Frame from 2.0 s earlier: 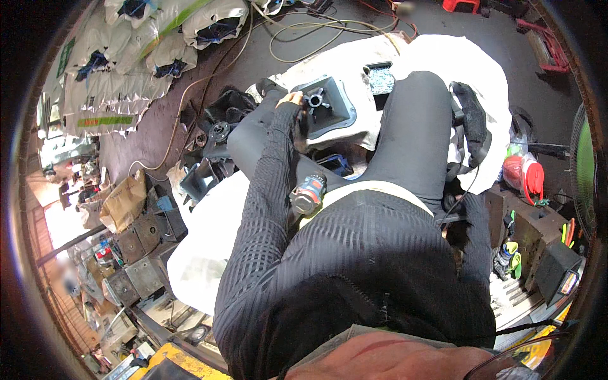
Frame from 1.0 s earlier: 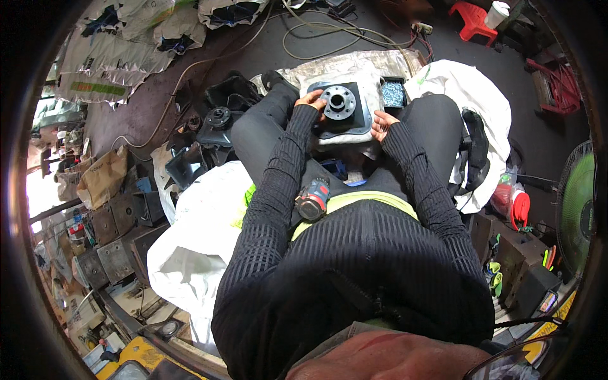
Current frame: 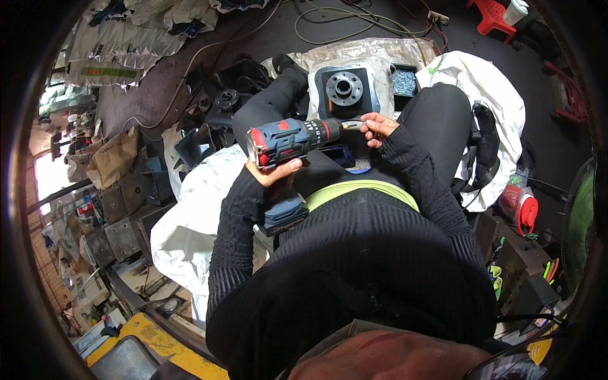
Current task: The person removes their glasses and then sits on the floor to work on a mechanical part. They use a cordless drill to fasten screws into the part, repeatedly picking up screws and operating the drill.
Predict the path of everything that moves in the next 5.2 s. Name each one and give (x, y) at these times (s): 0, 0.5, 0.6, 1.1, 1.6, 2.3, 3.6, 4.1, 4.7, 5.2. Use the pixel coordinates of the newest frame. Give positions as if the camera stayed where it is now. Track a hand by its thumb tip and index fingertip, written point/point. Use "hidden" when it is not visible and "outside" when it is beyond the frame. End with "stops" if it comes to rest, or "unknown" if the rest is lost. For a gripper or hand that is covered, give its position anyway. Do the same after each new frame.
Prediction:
blue and red cordless drill: (288, 141) (291, 138) (294, 142) (293, 129) (293, 83) (292, 68) (304, 69) (313, 70) (310, 122) (308, 128)
left hand: (296, 166)/(291, 153) (303, 162)/(299, 143) (306, 166)/(305, 146) (309, 152)/(311, 126) (308, 102)/(293, 88) (301, 89)/(300, 69) (303, 93)/(311, 72) (314, 89)/(316, 73) (323, 146)/(319, 120) (315, 153)/(313, 138)
right hand: (370, 123)/(363, 121) (362, 123)/(356, 123) (362, 124)/(357, 126) (366, 107)/(358, 113) (353, 91)/(357, 99) (346, 78)/(347, 85) (350, 88)/(355, 94) (353, 88)/(357, 94) (367, 111)/(365, 91) (359, 127)/(352, 102)

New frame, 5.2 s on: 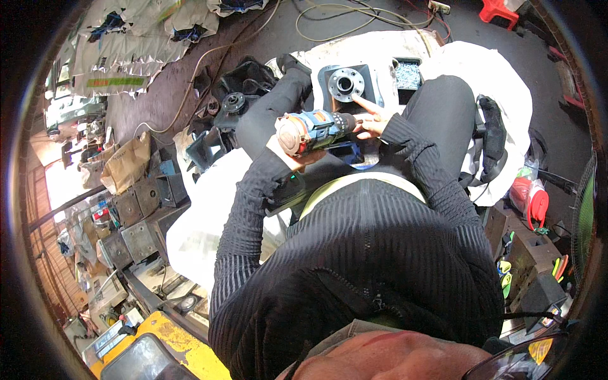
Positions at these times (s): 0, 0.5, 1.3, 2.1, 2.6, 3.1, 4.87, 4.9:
blue and red cordless drill: (311, 130) (297, 123) (303, 98) (285, 93) (291, 92) (295, 95) (311, 83) (314, 83)
left hand: (319, 154)/(316, 138) (309, 147)/(301, 129) (306, 116)/(310, 97) (293, 112)/(285, 86) (303, 110)/(298, 95) (306, 114)/(301, 101) (309, 99)/(314, 92) (309, 97)/(314, 88)
right hand: (362, 125)/(355, 99) (367, 121)/(355, 104) (357, 90)/(362, 92) (360, 87)/(364, 74) (339, 100)/(338, 93) (340, 99)/(340, 92) (357, 88)/(359, 94) (358, 87)/(359, 94)

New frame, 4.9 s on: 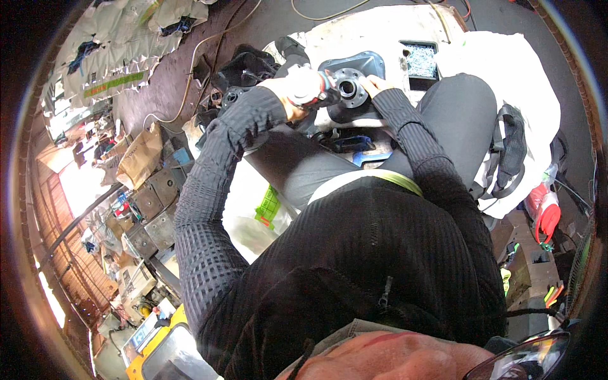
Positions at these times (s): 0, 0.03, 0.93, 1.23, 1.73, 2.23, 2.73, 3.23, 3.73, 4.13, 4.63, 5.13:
blue and red cordless drill: (307, 87) (309, 89) (316, 92) (322, 89) (323, 94) (312, 118) (309, 106) (321, 159) (323, 158) (328, 167) (327, 139) (325, 105)
left hand: (306, 108)/(312, 96) (306, 107)/(311, 93) (307, 113)/(310, 98) (311, 112)/(317, 96) (313, 117)/(317, 93) (312, 132)/(312, 118) (317, 121)/(316, 102) (327, 163)/(334, 141) (332, 172)/(331, 144) (328, 189)/(326, 153) (335, 154)/(325, 121) (327, 128)/(323, 108)
right hand: (363, 80)/(366, 84) (363, 80)/(366, 84) (370, 82)/(365, 77) (373, 79)/(370, 78) (368, 78)/(367, 78) (363, 83)/(366, 87) (365, 78)/(366, 78) (386, 101)/(387, 83) (377, 102)/(382, 90) (370, 107)/(374, 93) (373, 105)/(366, 96) (362, 73)/(361, 75)

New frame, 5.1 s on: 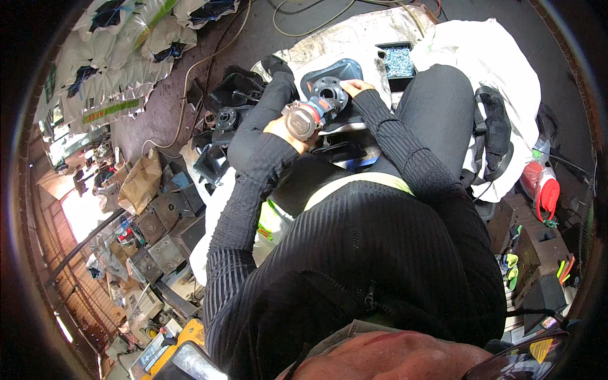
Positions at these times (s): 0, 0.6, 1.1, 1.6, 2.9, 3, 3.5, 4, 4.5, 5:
blue and red cordless drill: (308, 117) (311, 124) (310, 106) (309, 117) (272, 161) (276, 166) (278, 167) (277, 146) (294, 100) (293, 96)
left hand: (312, 138)/(307, 120) (317, 141)/(314, 123) (327, 130)/(319, 103) (321, 136)/(303, 116) (290, 184)/(273, 159) (291, 184)/(281, 167) (298, 189)/(289, 168) (296, 165)/(287, 141) (309, 123)/(298, 95) (299, 115)/(297, 98)
right hand: (342, 84)/(342, 86) (338, 92)/(339, 94) (343, 84)/(342, 83) (391, 61)/(395, 60) (360, 94)/(350, 91) (357, 104)/(347, 101) (352, 114)/(345, 116) (348, 90)/(341, 84) (338, 91)/(338, 79) (335, 95)/(333, 84)

